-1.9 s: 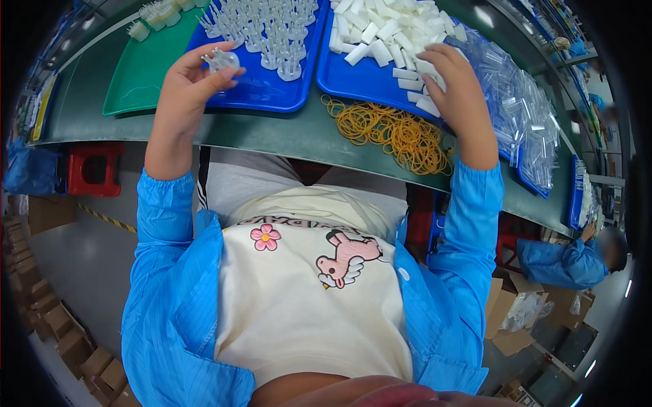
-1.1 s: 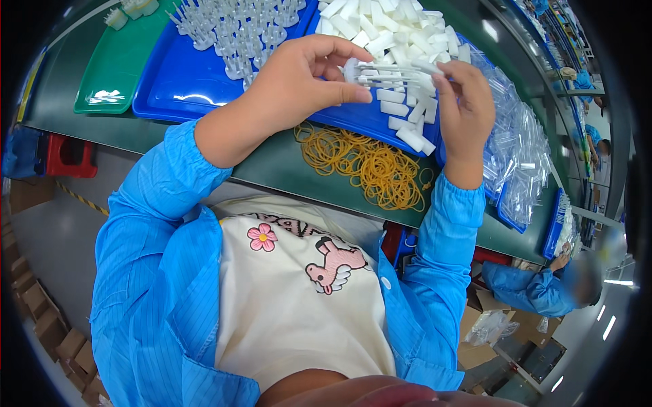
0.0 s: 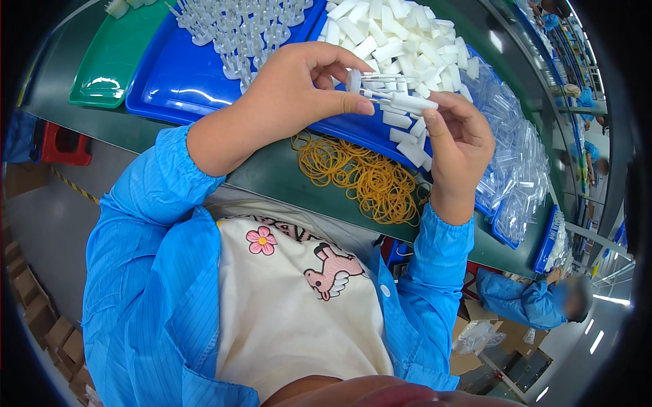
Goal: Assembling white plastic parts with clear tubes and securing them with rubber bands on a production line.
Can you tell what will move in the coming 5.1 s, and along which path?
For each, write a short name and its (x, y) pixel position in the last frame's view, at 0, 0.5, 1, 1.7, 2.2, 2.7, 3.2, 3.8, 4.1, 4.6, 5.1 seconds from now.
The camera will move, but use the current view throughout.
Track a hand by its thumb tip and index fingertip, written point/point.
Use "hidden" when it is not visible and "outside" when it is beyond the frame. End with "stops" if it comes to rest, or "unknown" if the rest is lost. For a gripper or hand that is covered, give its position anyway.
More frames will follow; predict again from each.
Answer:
translucent pronged plastic holder: (371, 85) (369, 78) (371, 79) (367, 70) (364, 69) (364, 69) (368, 76) (369, 79) (370, 77) (372, 88) (375, 91)
white plastic sleeve: (414, 104) (378, 88) (381, 89) (379, 80) (376, 79) (375, 80) (380, 87) (379, 89) (380, 92) (383, 103) (384, 109)
white plastic sleeve: hidden hidden hidden hidden hidden (385, 115) (440, 93) (429, 85) (427, 86) (410, 93) (403, 97)
left hand: (353, 109)/(361, 76) (361, 102)/(369, 69) (362, 86)/(373, 66) (362, 78)/(367, 59) (360, 77)/(363, 57) (358, 79)/(364, 55) (361, 85)/(367, 65) (356, 91)/(365, 67) (356, 88)/(367, 64) (359, 98)/(370, 73) (359, 101)/(371, 77)
right hand: (423, 113)/(430, 96) (414, 124)/(417, 112) (396, 125)/(389, 106) (360, 127)/(354, 107) (359, 133)/(353, 125) (388, 129)/(388, 109) (445, 94)/(443, 86) (437, 91)/(436, 82) (439, 90)/(437, 86) (424, 93)/(421, 90) (418, 99)/(415, 97)

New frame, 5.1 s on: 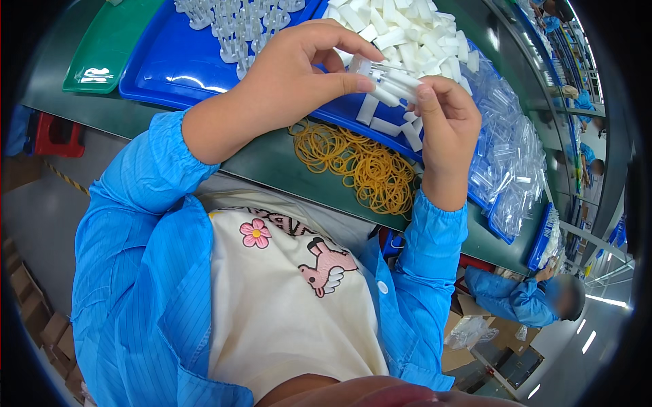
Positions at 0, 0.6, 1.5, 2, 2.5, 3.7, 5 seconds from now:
translucent pronged plastic holder: (375, 77) (373, 88) (375, 82) (374, 81) (375, 81) (380, 92) (372, 53)
white plastic sleeve: (403, 84) (385, 93) (387, 86) (387, 87) (386, 91) hidden hidden
left hand: (358, 87)/(371, 63) (361, 102)/(379, 78) (363, 91)/(377, 70) (365, 96)/(382, 69) (365, 89)/(380, 65) (382, 110)/(395, 86) (356, 69)/(370, 34)
right hand: (418, 87)/(415, 85) (393, 94)/(390, 91) (384, 97)/(394, 92) (391, 93)/(396, 95) (384, 103)/(394, 91) (413, 25)/(424, 16) (450, 81)/(453, 64)

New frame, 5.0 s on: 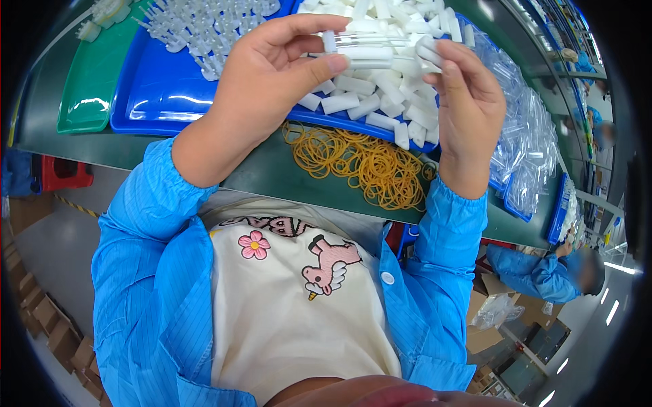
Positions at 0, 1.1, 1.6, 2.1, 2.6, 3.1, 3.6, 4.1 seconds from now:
translucent pronged plastic holder: (354, 48) (361, 56) (340, 32) (353, 45) (354, 46) (363, 69) (361, 74) (355, 48)
white plastic sleeve: (430, 53) (373, 55) (351, 29) hidden hidden hidden hidden hidden
white plastic sleeve: hidden hidden hidden (422, 50) (418, 51) (405, 68) (374, 72) (364, 45)
left hand: (341, 68)/(349, 28) (345, 74)/(354, 39) (332, 49)/(335, 12) (338, 62)/(347, 29) (339, 68)/(349, 29) (338, 83)/(364, 48) (345, 91)/(367, 57) (344, 61)/(347, 26)
right hand: (444, 64)/(445, 44) (410, 83)/(411, 62) (383, 102)/(386, 72) (436, 65)/(439, 54) (427, 69)/(434, 54) (417, 84)/(423, 64) (383, 94)/(381, 76) (413, 83)/(422, 62)

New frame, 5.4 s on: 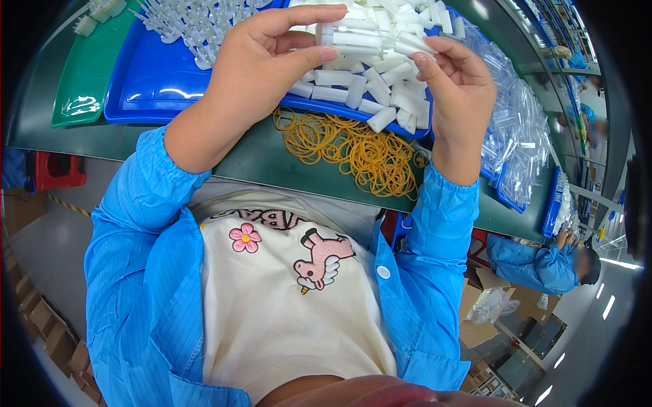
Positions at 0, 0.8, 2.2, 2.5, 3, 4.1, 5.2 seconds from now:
translucent pronged plastic holder: (349, 38) (360, 63) (337, 67) (282, 148) (271, 174) (263, 192) (254, 170)
white plastic sleeve: (416, 46) (390, 56) (344, 59) hidden hidden hidden hidden
clear plastic tube: hidden hidden (471, 87) (391, 151) (338, 174) (310, 189) (257, 174)
left hand: (335, 54)/(346, 14) (332, 75)/(354, 40) (317, 85)/(331, 39) (260, 173)/(270, 112) (256, 210)/(268, 155) (247, 218)/(263, 180) (231, 197)/(238, 153)
right hand: (418, 58)/(428, 41) (395, 73)/(403, 48) (479, 88)/(488, 78) (406, 173)/(421, 141) (351, 190)/(365, 161) (315, 202)/(327, 182) (341, 169)/(375, 124)

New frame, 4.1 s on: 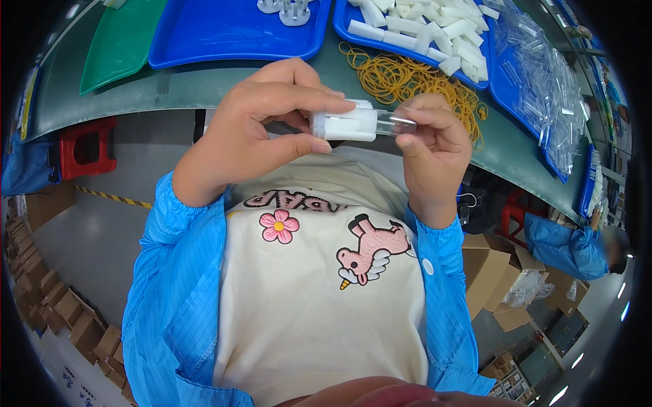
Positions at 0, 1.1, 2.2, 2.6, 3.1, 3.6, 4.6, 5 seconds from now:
translucent pronged plastic holder: (344, 122) (334, 99) (345, 108) (349, 115) (344, 123) (352, 125) (343, 128) (352, 123)
clear plastic tube: (390, 124) (337, 104) (349, 105) hidden hidden hidden hidden hidden
clear plastic tube: hidden hidden (439, 108) (405, 120) (386, 119) (386, 122) (358, 131) (366, 125)
left hand: (322, 153)/(346, 109) (306, 129)/(317, 80) (324, 130)/(334, 81) (328, 144)/(340, 96) (324, 147)/(343, 106) (337, 157)/(356, 115) (330, 179)/(334, 133) (341, 165)/(347, 122)
right hand: (394, 140)/(408, 116) (423, 103)/(452, 61) (451, 123)/(461, 94) (410, 136)/(424, 106) (398, 137)/(419, 113) (386, 142)/(397, 111) (334, 154)/(369, 107) (350, 145)/(382, 101)

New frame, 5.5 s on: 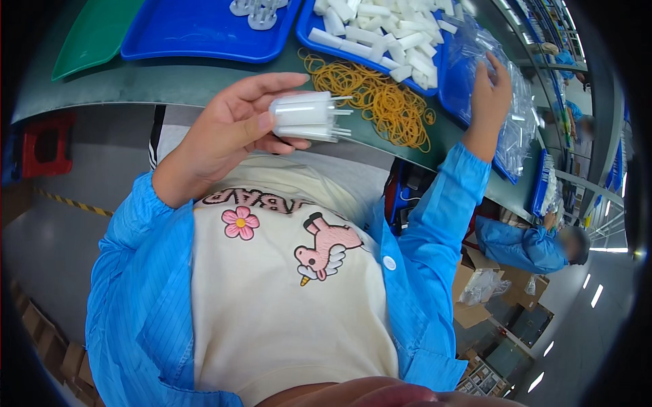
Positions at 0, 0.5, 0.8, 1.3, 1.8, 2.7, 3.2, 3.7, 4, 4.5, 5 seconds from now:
translucent pronged plastic holder: (304, 116) (292, 123) (296, 113) (299, 118) (304, 127) (288, 142) (286, 132) (292, 129) (303, 135) (307, 129) (302, 127)
clear plastic tube: (304, 112) (292, 128) hidden hidden hidden hidden hidden hidden hidden hidden hidden
clear plastic tube: hidden hidden (469, 77) (408, 103) (368, 128) (331, 142) (323, 141) (336, 135) (350, 131) (354, 121) (329, 115)
left hand: (279, 115)/(301, 84) (269, 121)/(293, 93) (271, 119)/(286, 101) (276, 136)/(289, 99) (284, 156)/(289, 114) (270, 166)/(291, 138) (290, 146)/(281, 129) (293, 145)/(293, 125) (283, 146)/(300, 121) (288, 145)/(308, 111) (279, 151)/(299, 114)
right hand: (480, 63)/(488, 55) (449, 64)/(458, 52) (458, 74)/(461, 66) (417, 114)/(423, 94) (377, 131)/(376, 119) (349, 133)/(350, 127) (343, 141)/(345, 135) (349, 133)/(350, 127) (367, 124)/(363, 119) (371, 120)/(373, 108) (317, 128)/(349, 97)

